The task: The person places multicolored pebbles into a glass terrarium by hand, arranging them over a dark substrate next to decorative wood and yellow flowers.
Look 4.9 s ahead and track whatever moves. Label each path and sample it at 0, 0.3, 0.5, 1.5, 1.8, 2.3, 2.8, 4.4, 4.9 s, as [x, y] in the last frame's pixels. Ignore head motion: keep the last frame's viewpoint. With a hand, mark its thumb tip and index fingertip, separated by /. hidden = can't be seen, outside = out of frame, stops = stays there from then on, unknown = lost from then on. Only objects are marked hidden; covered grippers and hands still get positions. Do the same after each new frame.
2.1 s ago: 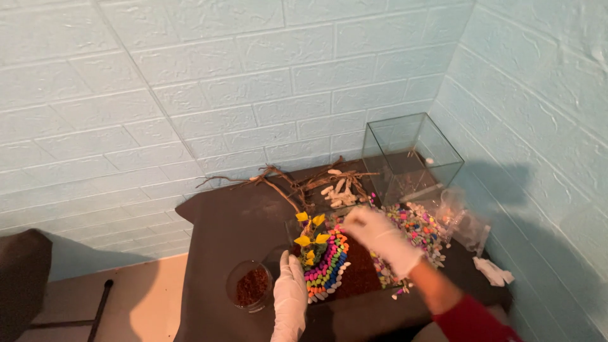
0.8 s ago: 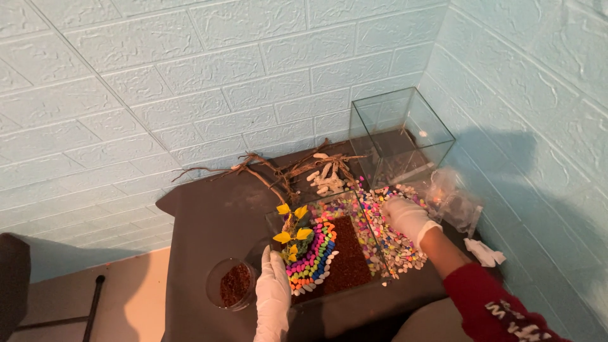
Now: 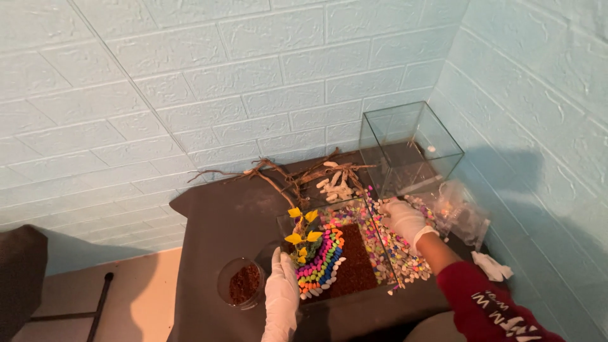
small orange pebble: hidden hidden [379, 210] hidden hidden hidden [340, 239] stops
right hand: [383, 221]/[380, 213] [384, 221]/[382, 220] [378, 213]/[382, 218] [352, 244]/[350, 227] [352, 245]/[355, 246] [352, 247]/[359, 247] [340, 228]/[342, 235] [386, 211]/[383, 212] [361, 246]/[358, 241]

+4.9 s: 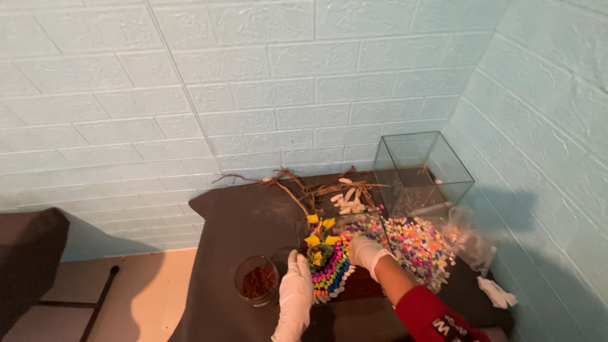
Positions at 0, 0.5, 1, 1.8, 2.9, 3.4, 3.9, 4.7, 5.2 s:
small orange pebble: hidden hidden hidden hidden [401, 249] [408, 233] hidden hidden [350, 245]
right hand: [368, 264]/[365, 259] [358, 262]/[363, 263] [371, 267]/[373, 264] [355, 239]/[354, 242] [401, 257]/[408, 255] [407, 238]/[408, 243] [358, 251]/[357, 255] [365, 259]/[369, 256] [363, 241]/[362, 244]

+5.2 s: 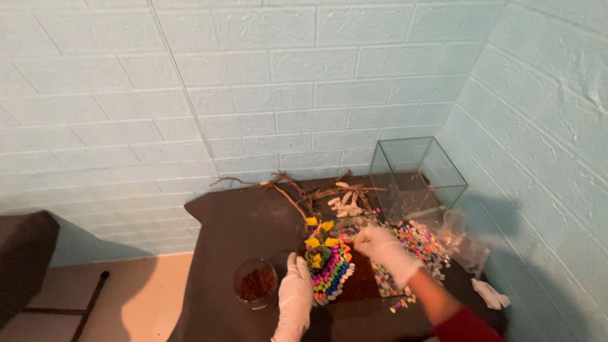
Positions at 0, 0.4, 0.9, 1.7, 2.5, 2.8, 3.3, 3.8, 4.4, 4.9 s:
small white pebble: hidden [416, 269] [415, 256] hidden hidden hidden [353, 268] stops
right hand: [357, 245]/[356, 248] [415, 274]/[414, 268] [410, 260]/[412, 266] [352, 258]/[356, 252] [363, 264]/[358, 263] [364, 266]/[360, 261] [376, 232]/[375, 232] [409, 284]/[400, 273] [412, 279]/[409, 279] [410, 281]/[411, 279]

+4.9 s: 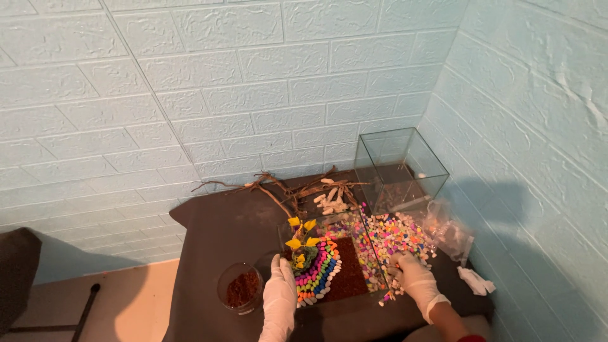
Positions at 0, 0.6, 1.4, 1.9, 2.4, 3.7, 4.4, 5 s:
right hand: [397, 271]/[398, 269] [338, 248]/[338, 249] [348, 246]/[346, 243] [347, 247]/[350, 243] [342, 232]/[339, 233] [359, 239]/[356, 237] [356, 249]/[350, 245] [354, 254]/[354, 249]

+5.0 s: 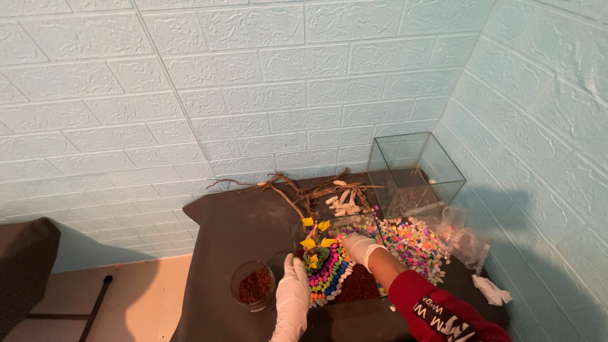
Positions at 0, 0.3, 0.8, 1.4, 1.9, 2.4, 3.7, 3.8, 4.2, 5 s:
small white pebble: hidden hidden hidden hidden [401, 246] [344, 229] hidden hidden hidden [349, 246]
right hand: [361, 256]/[360, 251] [357, 259]/[358, 254] [361, 258]/[359, 253] [408, 249]/[405, 250] [403, 249]/[406, 251] [360, 243]/[344, 231] [361, 246]/[356, 239] [362, 246]/[353, 237] [366, 246]/[345, 234] [402, 257]/[397, 254]

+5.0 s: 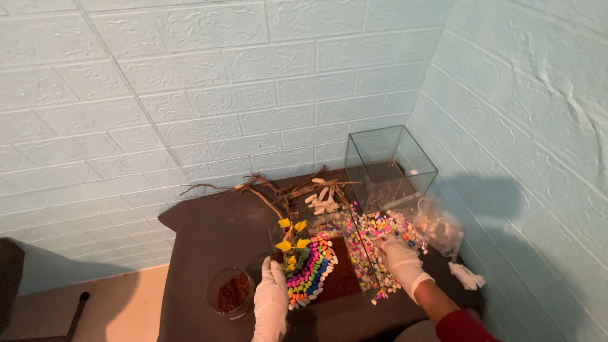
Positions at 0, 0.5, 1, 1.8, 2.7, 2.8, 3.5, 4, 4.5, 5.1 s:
small white pebble: hidden [375, 248] [376, 231] hidden hidden hidden [335, 241] stops
right hand: [381, 252]/[376, 249] [374, 253]/[379, 254] [376, 235]/[379, 240] [340, 249]/[338, 240] [341, 249]/[342, 248] [338, 244]/[337, 244] [393, 268]/[382, 255] [390, 262]/[393, 261] [418, 269]/[420, 264] [416, 267]/[416, 262]

